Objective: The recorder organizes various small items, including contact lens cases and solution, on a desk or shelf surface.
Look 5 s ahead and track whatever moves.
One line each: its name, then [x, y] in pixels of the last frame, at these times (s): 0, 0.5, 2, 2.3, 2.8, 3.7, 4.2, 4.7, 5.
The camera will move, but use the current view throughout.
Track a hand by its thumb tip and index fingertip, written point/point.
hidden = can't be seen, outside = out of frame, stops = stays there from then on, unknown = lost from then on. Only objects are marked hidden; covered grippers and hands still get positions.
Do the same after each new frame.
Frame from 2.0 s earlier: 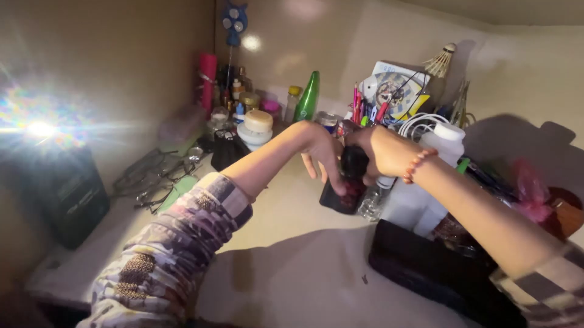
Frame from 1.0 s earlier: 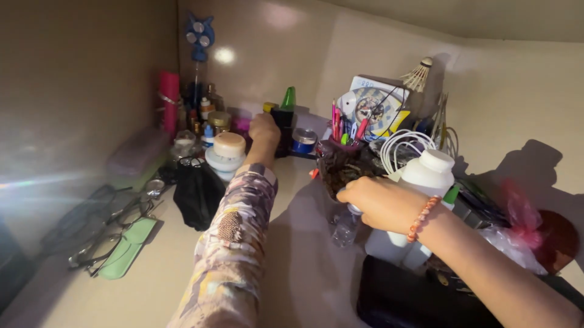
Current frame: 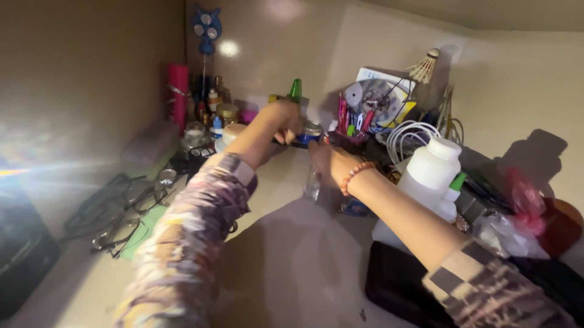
small clear bottle with white cap: [314, 182] [301, 154] hidden hidden [324, 136] stops
tall white plastic bottle: [422, 187] [422, 187] [309, 148] [298, 122] [317, 117] [309, 114] stops
white squeeze bottle with green nozzle: [444, 208] [444, 208] [444, 208] [444, 208] [429, 223] [312, 172] [290, 120] [296, 117] [295, 114]
left hand: [288, 143]/[289, 140] [298, 156]/[294, 149] [283, 157]/[292, 151] [308, 141]/[290, 136] [317, 138]/[302, 118] [313, 154]/[318, 147] [291, 123]/[281, 110] [290, 125]/[286, 106] [290, 128]/[284, 95]
right hand: [324, 170]/[318, 156] [333, 150]/[326, 114] [314, 143]/[316, 101] [300, 120]/[313, 69] [439, 215]/[428, 169] [336, 165]/[323, 142] [324, 159]/[320, 132] [333, 177]/[330, 165] [324, 182]/[322, 170]

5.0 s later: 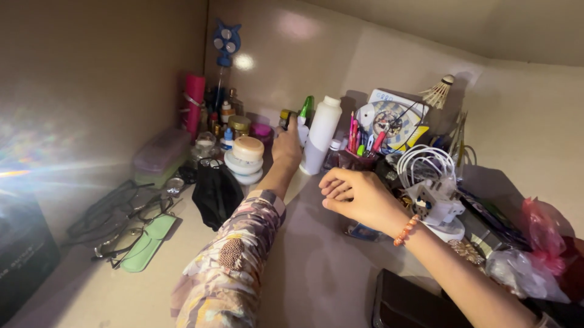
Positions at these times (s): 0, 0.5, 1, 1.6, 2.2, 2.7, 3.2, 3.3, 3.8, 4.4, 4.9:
white squeeze bottle with green nozzle: [301, 133] [292, 142] stops
stack of white cream jars with beige lid: [245, 159] [250, 156] [253, 166] [253, 164] [254, 166] [255, 170] [299, 167] [303, 166] [318, 168] [314, 180] [313, 179]
left hand: [295, 146]/[292, 114] [269, 138]/[267, 114] [249, 171]/[258, 143] [258, 172]/[253, 137] [247, 187]/[248, 139] [248, 194]/[254, 146] [298, 188]/[289, 144] [302, 187]/[290, 143] [320, 190]/[300, 146] [319, 151]/[303, 135] [285, 159]/[290, 134]
right hand: [326, 204]/[325, 191] [310, 179]/[302, 170] [281, 194]/[283, 192] [271, 187]/[269, 170] [264, 190]/[260, 166] [279, 183]/[271, 164] [324, 162]/[315, 142] [325, 161]/[317, 143] [323, 167]/[325, 153] [325, 123]/[325, 123] [332, 95]/[313, 102]

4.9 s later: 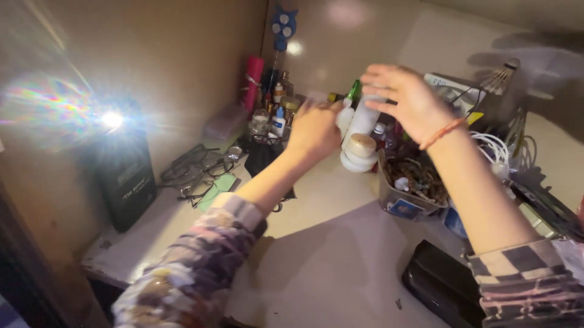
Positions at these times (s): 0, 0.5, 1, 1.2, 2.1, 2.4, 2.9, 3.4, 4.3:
black face mask: [263, 162] [262, 164] [323, 135] [386, 104] [519, 131] [528, 128] [543, 158] [529, 180] [529, 180]
left hand: [335, 128]/[341, 105] [269, 121]/[270, 115] [315, 108]/[289, 98] [373, 109]/[357, 92] [467, 142]/[480, 141] [474, 134]/[487, 134] [510, 144]/[513, 133] [563, 125]/[562, 100] [297, 219]/[291, 207]
right hand: [385, 68]/[366, 76] [267, 159]/[279, 157] [334, 107]/[338, 102] [407, 96]/[410, 87] [556, 160]/[550, 147] [576, 155]/[578, 144] [567, 145]/[562, 128] outside/[564, 105] [282, 111]/[279, 116]

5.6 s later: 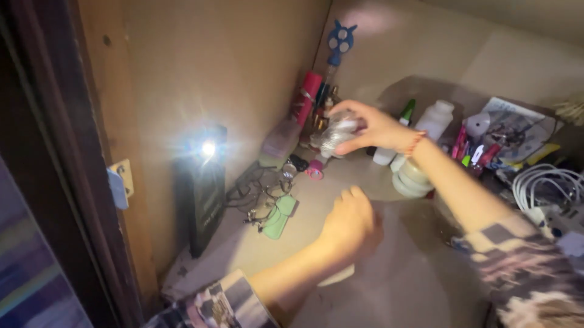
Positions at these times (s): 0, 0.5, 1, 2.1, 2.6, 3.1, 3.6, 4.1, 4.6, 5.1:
bundle of silver bangles: [334, 138] [389, 204] [402, 217] [405, 222] [429, 230] [429, 230] [429, 230] [429, 230] [434, 234] [436, 236]
small clear plastic case with white insert: [347, 122] [411, 191] [423, 208] [421, 218] [430, 218] [432, 218] [421, 226] [418, 249] [414, 252] [442, 258]
left hand: [371, 218]/[356, 202] [406, 221]/[377, 190] [412, 235]/[398, 202] [396, 237]/[393, 194] [418, 220]/[411, 194] [423, 223]/[414, 191] [427, 247]/[424, 212] [421, 267]/[413, 237] [393, 244]/[391, 204] [420, 251]/[436, 232]
right hand: [340, 154]/[331, 120] [413, 222]/[395, 174] [428, 230]/[424, 196] [423, 237]/[422, 205] [421, 234]/[453, 183] [423, 235]/[446, 194] [424, 248]/[426, 199] [421, 275]/[410, 228] [418, 267]/[411, 234] [439, 266]/[441, 226]

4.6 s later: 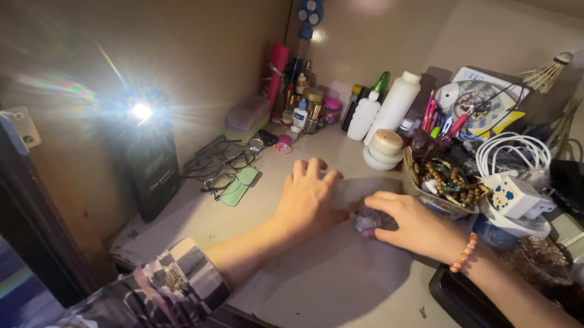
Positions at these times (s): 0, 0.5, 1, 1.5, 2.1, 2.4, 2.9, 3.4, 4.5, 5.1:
bundle of silver bangles: [370, 198] [388, 204] [387, 203] [387, 198] hidden hidden hidden [391, 206] stops
small clear plastic case with white insert: [368, 220] [395, 226] [405, 226] stops
small black hair clip: [266, 138] [266, 138] [266, 138] [266, 138] [266, 138] [266, 138] [269, 128] [370, 102] [447, 180] hidden
left hand: [345, 213]/[343, 173] [376, 220]/[392, 201] [347, 229]/[351, 223] [360, 252]/[366, 230] [210, 242]/[217, 221] [307, 249]/[316, 235] [320, 261]/[322, 248] [311, 270]/[318, 253] [317, 278]/[322, 260] [320, 282]/[323, 266]
right hand: [372, 236]/[367, 204] [394, 234]/[397, 195] [401, 237]/[401, 191] [387, 213]/[388, 177] [337, 197]/[339, 183] [275, 146]/[274, 133] [275, 131]/[272, 122] [374, 104]/[370, 97] [435, 194]/[434, 185] [429, 189]/[435, 165]

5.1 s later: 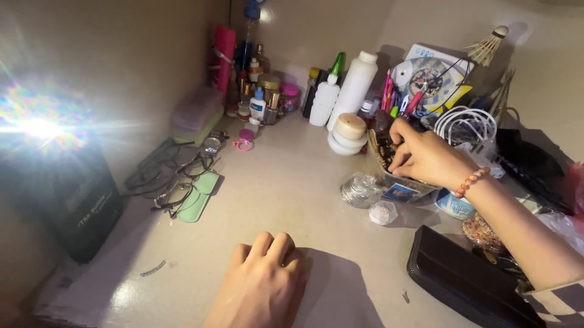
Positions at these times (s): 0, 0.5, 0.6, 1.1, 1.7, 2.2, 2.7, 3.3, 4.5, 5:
left hand: [300, 284]/[301, 266] [299, 285]/[299, 267] [298, 279]/[294, 265] [308, 272]/[299, 265] [307, 266]/[296, 270] [306, 266]/[296, 270] [307, 268]/[294, 274] [308, 266]/[297, 267] stops
right hand: [394, 169]/[398, 145] [357, 139]/[354, 128] [314, 136]/[307, 130] [230, 142]/[225, 125] [231, 145]/[222, 130] [229, 134]/[224, 128] [231, 122]/[227, 121] [228, 139]/[223, 131] [236, 140]/[230, 132] [239, 121]/[235, 116]

